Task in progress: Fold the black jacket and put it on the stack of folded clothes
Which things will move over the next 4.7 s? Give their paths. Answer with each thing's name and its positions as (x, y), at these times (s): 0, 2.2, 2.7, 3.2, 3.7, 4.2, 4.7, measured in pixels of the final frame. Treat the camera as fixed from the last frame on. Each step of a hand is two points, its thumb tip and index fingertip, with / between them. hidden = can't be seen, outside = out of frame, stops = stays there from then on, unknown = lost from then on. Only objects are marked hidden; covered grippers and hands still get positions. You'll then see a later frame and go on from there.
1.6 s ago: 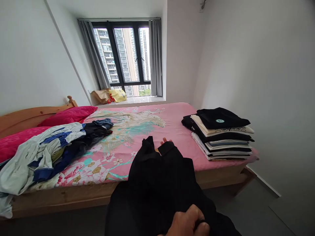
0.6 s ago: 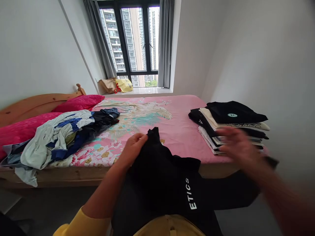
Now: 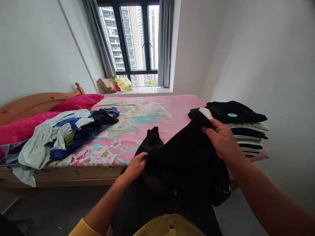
black jacket: (185, 164) (163, 94) (160, 138) (161, 157) (163, 175) (158, 168) (157, 165)
right hand: (202, 125)/(200, 121) (205, 20)/(202, 24) (198, 148)/(194, 151) unknown

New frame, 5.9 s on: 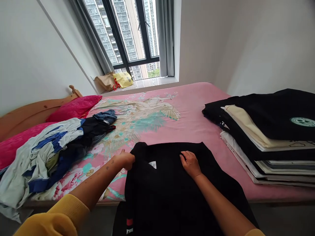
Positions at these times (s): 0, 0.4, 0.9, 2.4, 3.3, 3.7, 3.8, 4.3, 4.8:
black jacket: (177, 195) (176, 195) (163, 168) (164, 146) stops
left hand: (133, 170)/(133, 168) (151, 164)/(145, 167) (145, 126)/(148, 128) (164, 132)/(163, 135) (164, 132)/(163, 136) (166, 132)/(165, 136) stops
right hand: (181, 155)/(180, 154) (182, 155)/(180, 154) (177, 131)/(175, 133) (165, 133)/(166, 137) stops

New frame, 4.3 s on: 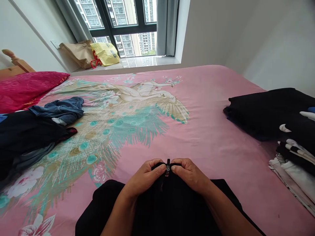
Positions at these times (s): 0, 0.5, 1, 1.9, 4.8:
black jacket: (168, 210) (168, 211) (168, 212) (175, 211) hidden
left hand: (167, 165)/(165, 174) (168, 165)/(170, 171) (165, 168)/(168, 165) (171, 170)/(175, 171) unknown
right hand: (171, 167)/(172, 175) (173, 164)/(174, 174) (171, 166)/(174, 174) (175, 159)/(182, 169) (272, 135)/(264, 145)

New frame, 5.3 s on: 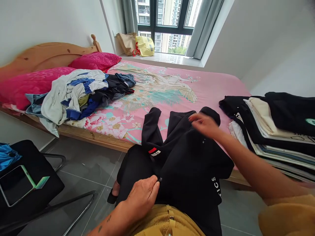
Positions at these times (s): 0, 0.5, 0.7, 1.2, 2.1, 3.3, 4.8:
black jacket: (185, 157) (191, 156) (192, 152) (191, 158) (192, 150) (199, 155) (206, 167)
left hand: (157, 182)/(155, 192) (168, 189)/(167, 201) (175, 191)/(171, 204) (164, 190)/(163, 205) (178, 176)/(174, 167) (170, 174)/(177, 172) (165, 203)/(181, 183)
right hand: (197, 124)/(193, 119) (176, 174)/(169, 176) (178, 170)/(173, 173) (191, 173)/(189, 164) (223, 194)/(216, 188) (219, 211)/(211, 195) outside

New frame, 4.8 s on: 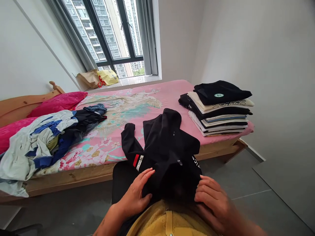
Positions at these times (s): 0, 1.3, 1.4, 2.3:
black jacket: (166, 151) (172, 157) (171, 158) (167, 156)
left hand: (149, 194)/(155, 172) (153, 187)/(158, 183) (153, 188)/(157, 184) (132, 187)/(137, 187)
right hand: (201, 201)/(197, 203) (216, 190)/(217, 189) (216, 189)/(216, 187) (205, 194)/(202, 194)

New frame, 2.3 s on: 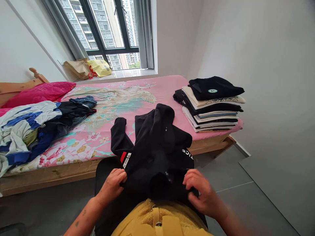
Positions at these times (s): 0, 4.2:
black jacket: (157, 152) (147, 119)
left hand: (119, 185)/(123, 184) (146, 98)/(146, 96)
right hand: (192, 190)/(189, 191) (174, 122)/(174, 124)

